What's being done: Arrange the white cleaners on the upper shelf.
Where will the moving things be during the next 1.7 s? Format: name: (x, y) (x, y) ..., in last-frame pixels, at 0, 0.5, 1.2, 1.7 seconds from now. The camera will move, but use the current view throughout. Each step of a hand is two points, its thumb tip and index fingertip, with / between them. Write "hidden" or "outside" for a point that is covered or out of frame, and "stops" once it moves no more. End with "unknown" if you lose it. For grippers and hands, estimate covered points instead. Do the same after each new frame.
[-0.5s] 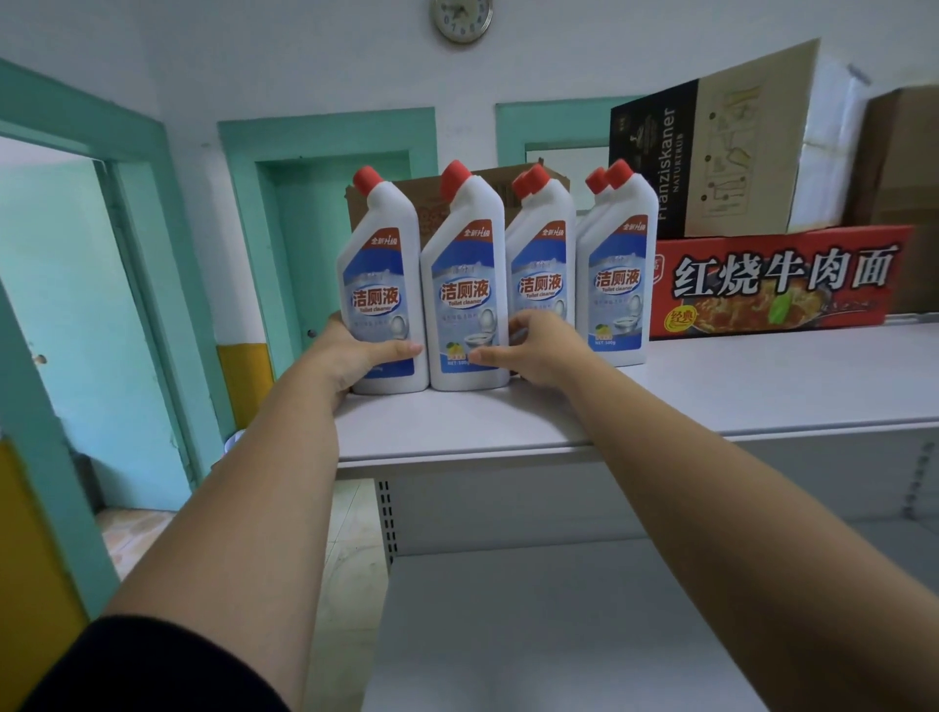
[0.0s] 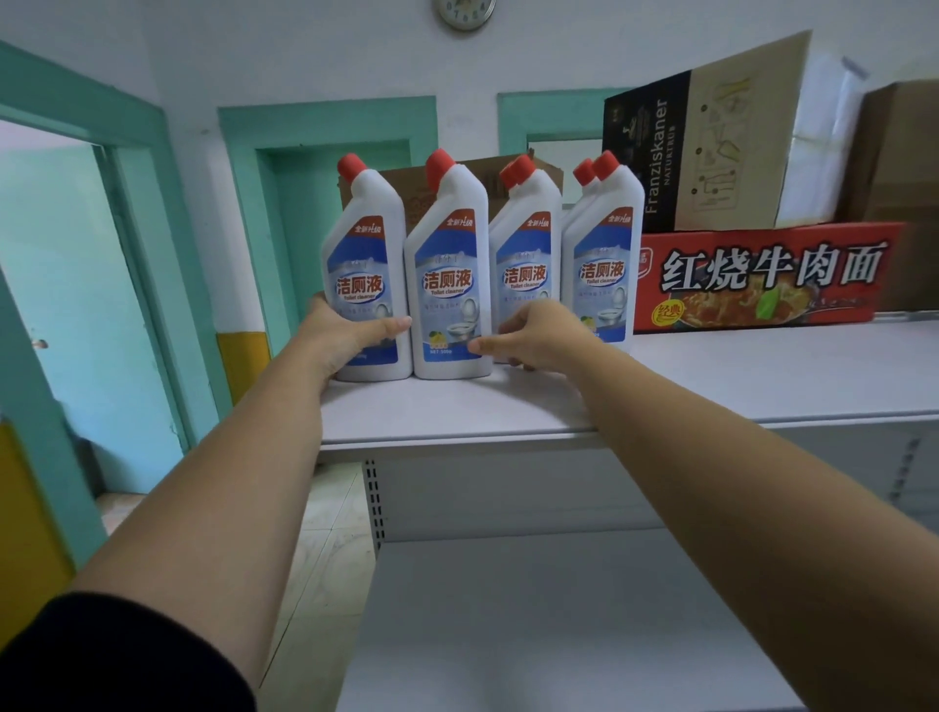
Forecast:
left hand: (421, 311)/(368, 294) (417, 321)/(340, 290) (420, 330)/(337, 290) (419, 335)/(336, 294)
right hand: (466, 340)/(493, 344) (585, 326)/(612, 313) (524, 305)/(637, 278) (524, 310)/(638, 281)

